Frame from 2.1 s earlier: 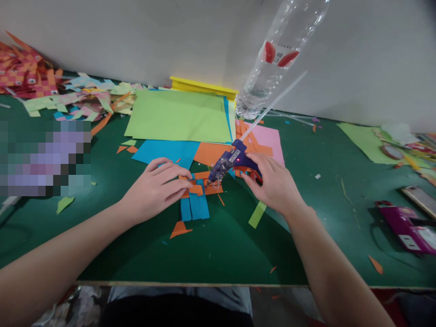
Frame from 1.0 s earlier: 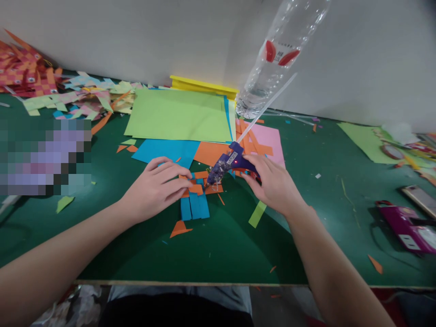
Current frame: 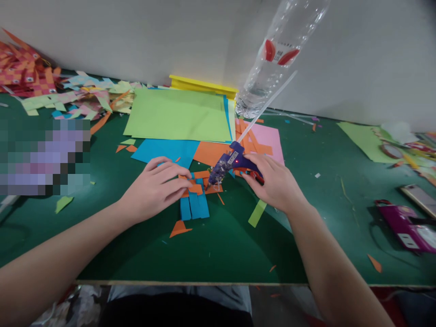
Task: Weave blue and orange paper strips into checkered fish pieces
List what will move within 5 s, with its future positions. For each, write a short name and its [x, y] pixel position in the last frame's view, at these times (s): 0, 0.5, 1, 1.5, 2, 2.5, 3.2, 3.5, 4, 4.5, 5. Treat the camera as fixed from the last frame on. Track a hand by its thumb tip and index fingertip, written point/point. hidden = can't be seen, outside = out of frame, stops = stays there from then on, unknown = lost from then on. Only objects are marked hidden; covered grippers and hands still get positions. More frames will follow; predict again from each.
dark blue hot glue gun: [230, 160] [235, 158] [252, 151] [264, 148] [276, 144] [291, 146] [289, 143] [291, 143] [287, 142] stops
red and yellow handled scissors: [253, 174] [253, 174] [253, 174] [253, 174] [253, 174] [253, 174] [253, 174] [253, 174] [262, 174] [261, 167] [246, 183]
left hand: [184, 185]/[189, 188] [185, 185]/[190, 188] [185, 185]/[191, 186] [185, 185]/[193, 184] [185, 186]/[191, 188] [186, 187]/[191, 189] [185, 186]/[190, 189] [184, 185]/[189, 188] [185, 184]/[188, 186] [183, 181]/[187, 180] [185, 185]/[185, 183]
right hand: [244, 174]/[241, 157] [248, 173]/[246, 156] [260, 167]/[261, 148] [269, 165]/[274, 145] [277, 160]/[287, 143] [287, 154]/[302, 150] [294, 156]/[299, 145] [288, 154]/[288, 144] [258, 182]/[267, 179] [264, 178]/[271, 168] [253, 195]/[251, 178]

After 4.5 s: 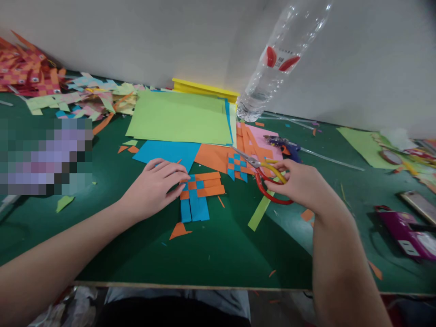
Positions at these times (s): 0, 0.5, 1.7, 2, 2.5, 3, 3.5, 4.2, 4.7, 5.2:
red and yellow handled scissors: [262, 171] [248, 186] [253, 196] [255, 196] [254, 192] [249, 197] [260, 194] [260, 174] [260, 166] [262, 175]
left hand: [183, 183]/[188, 182] [186, 187]/[186, 184] [188, 191]/[187, 187] stops
right hand: [264, 182]/[271, 171] [254, 198]/[251, 181] [257, 204]/[256, 192] [260, 202]/[259, 191] [261, 201]/[259, 190] [254, 205]/[256, 196] [265, 201]/[264, 191] [264, 184]/[265, 169] [261, 173]/[269, 164] [260, 177]/[269, 175]

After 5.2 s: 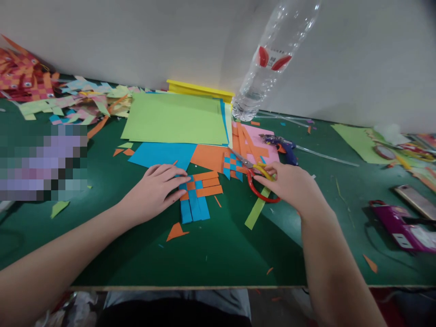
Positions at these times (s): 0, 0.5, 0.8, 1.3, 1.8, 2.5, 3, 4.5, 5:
dark blue hot glue gun: [282, 144] [282, 144] [282, 144] [282, 144] [282, 144] [282, 144] [283, 145] [247, 150] [235, 153]
left hand: [186, 191]/[189, 182] [185, 190]/[191, 182] [185, 189]/[191, 182] [184, 190]/[190, 183] [183, 186]/[195, 180] [181, 184]/[191, 177] stops
right hand: [256, 176]/[265, 174] [230, 181]/[224, 171] [222, 186]/[217, 174] [214, 200]/[210, 170] [202, 220]/[197, 176] [202, 224]/[195, 177] [300, 151]/[300, 148] [259, 161]/[256, 154] [238, 168]/[247, 156]

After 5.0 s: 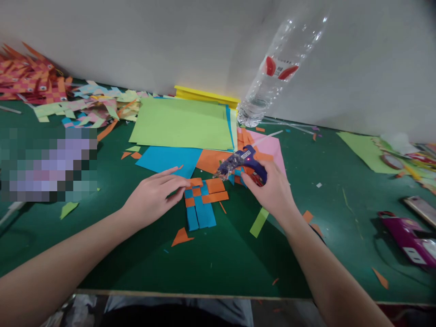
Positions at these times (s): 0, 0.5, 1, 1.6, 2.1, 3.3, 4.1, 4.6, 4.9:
dark blue hot glue gun: [240, 160] [239, 158] [237, 158] [236, 159] [237, 159] [243, 158] [278, 144] [298, 142] [294, 151]
left hand: [185, 188]/[190, 189] [185, 188]/[189, 189] [185, 188]/[190, 188] [186, 188]/[190, 189] [186, 188]/[191, 188] [185, 188]/[190, 188] [185, 186]/[190, 176] [185, 189]/[192, 182] [186, 190]/[193, 184]
right hand: [243, 174]/[253, 163] [244, 174]/[251, 160] [245, 174]/[250, 159] [246, 174]/[248, 161] [247, 173]/[248, 160] [252, 174]/[254, 158] [275, 162]/[286, 148] [291, 157]/[308, 149] [291, 161]/[301, 158]

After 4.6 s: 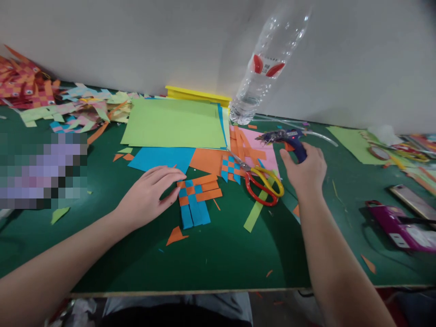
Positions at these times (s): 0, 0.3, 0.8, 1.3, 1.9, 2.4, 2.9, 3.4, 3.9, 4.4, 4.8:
dark blue hot glue gun: [285, 136] [283, 146] [277, 146] [275, 142] stops
red and yellow handled scissors: [255, 178] [255, 178] [255, 178] [255, 178] [255, 177] [254, 177] [256, 169] [240, 183] [236, 194] [240, 194] [244, 193]
left hand: [178, 188]/[185, 180] [179, 189]/[186, 182] [180, 191]/[187, 187] [181, 192]/[187, 189] stops
right hand: [282, 152]/[297, 144] [282, 156]/[292, 153] [281, 162]/[287, 154] [285, 164]/[286, 160] [256, 176]/[267, 174] [255, 186]/[268, 187] [257, 181]/[269, 180] [249, 199]/[249, 185] [247, 208]/[255, 198] [250, 208]/[260, 199] [254, 207]/[265, 198]

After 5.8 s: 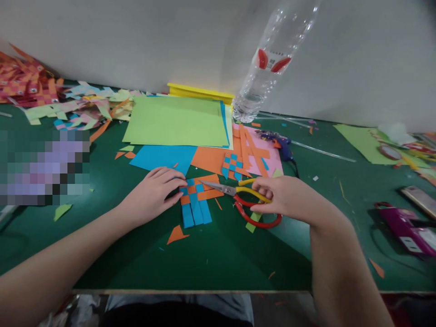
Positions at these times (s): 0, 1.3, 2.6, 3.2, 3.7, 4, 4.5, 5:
red and yellow handled scissors: [240, 193] [250, 169] [246, 169] stops
blue and orange paper weave with long strip ends: [196, 194] [195, 195] [194, 194] [188, 189] [181, 185] [183, 188] [183, 186] [180, 173]
left hand: [183, 192]/[186, 189] [182, 192]/[186, 181] [186, 202]/[192, 177] [177, 181]/[178, 164] [172, 175]/[172, 159] [174, 173]/[173, 165] [174, 174]/[170, 169] [166, 174]/[164, 171]
right hand: [251, 207]/[260, 198] [254, 180]/[263, 174] [245, 174]/[244, 170] stops

